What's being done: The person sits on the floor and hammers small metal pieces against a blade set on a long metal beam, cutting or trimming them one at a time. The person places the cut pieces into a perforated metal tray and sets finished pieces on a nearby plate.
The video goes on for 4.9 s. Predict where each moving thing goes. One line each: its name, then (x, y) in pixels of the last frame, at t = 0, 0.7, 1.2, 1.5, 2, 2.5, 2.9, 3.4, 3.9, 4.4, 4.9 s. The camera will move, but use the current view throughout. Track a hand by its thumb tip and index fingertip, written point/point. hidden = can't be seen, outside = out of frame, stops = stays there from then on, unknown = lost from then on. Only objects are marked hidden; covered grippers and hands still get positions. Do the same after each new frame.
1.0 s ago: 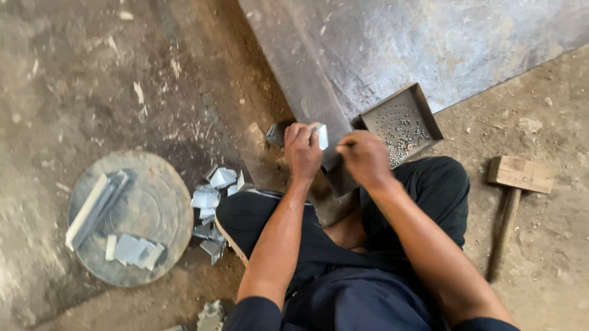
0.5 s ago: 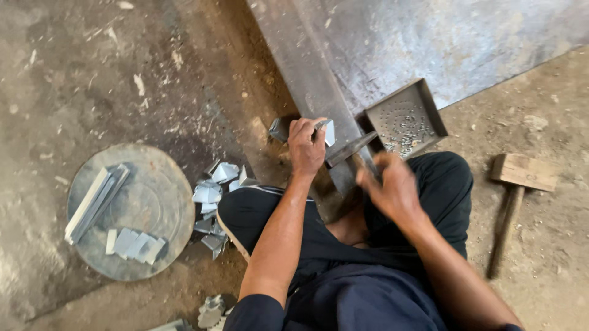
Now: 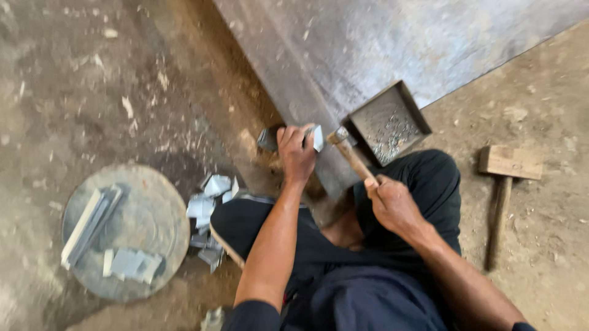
wooden-handled metal hammer: (356, 164) (346, 166) (378, 187) (364, 171) (355, 190) stops
small folded sheet-metal piece: (315, 138) (314, 139) (315, 140) (314, 139) (234, 145) (215, 185) hidden hidden hidden hidden hidden
small folded sheet-metal piece: hidden hidden hidden hidden hidden hidden hidden (257, 140) (254, 144) (262, 157) (260, 150)
left hand: (312, 134)/(313, 126) (310, 137)/(312, 127) (312, 136)/(312, 127) (310, 136)/(312, 128) (226, 143)/(225, 129) (214, 173)/(190, 148) (270, 155)/(244, 124) (264, 148)/(238, 116) (268, 150)/(238, 114) (255, 146)/(248, 134) (256, 146)/(250, 143)
right hand: (367, 180)/(377, 195) (357, 188)/(370, 203) (376, 204)/(368, 215) (370, 185)/(374, 205) (379, 146)/(380, 139) (361, 141)/(358, 140) (374, 144)/(373, 146) (367, 144)/(368, 145) (372, 130)/(371, 126) (372, 130)/(374, 127) (377, 133)/(378, 128)

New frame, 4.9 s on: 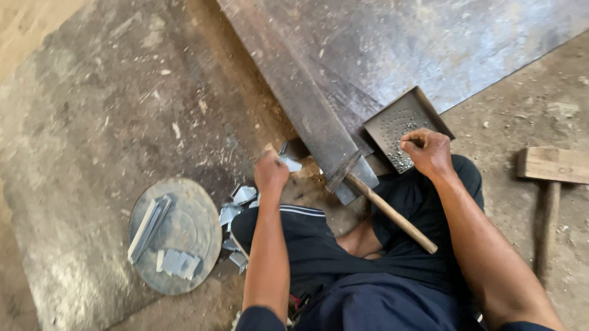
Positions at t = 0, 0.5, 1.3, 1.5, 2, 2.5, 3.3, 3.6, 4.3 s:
wooden-handled metal hammer: (375, 198) (377, 195) (380, 190) (380, 181) (370, 178) (365, 178) (385, 202) stops
small folded sheet-metal piece: (288, 163) (322, 146) (332, 150) (332, 150) (331, 149) (330, 148) (325, 146) (321, 148) (329, 152)
left hand: (284, 159)/(279, 156) (317, 143)/(315, 136) (326, 148)/(325, 140) (326, 148)/(326, 139) (326, 148)/(327, 138) (327, 148)/(328, 138) (322, 145)/(319, 138) (317, 151)/(320, 138) (328, 147)/(323, 143)
right hand: (402, 141)/(403, 136) (341, 159)/(343, 161) (390, 205)/(399, 222) (385, 191)/(397, 208) (375, 189)/(386, 199) (373, 192)/(378, 205) (389, 189)/(401, 192) (407, 142)/(403, 140) (405, 140)/(408, 140)

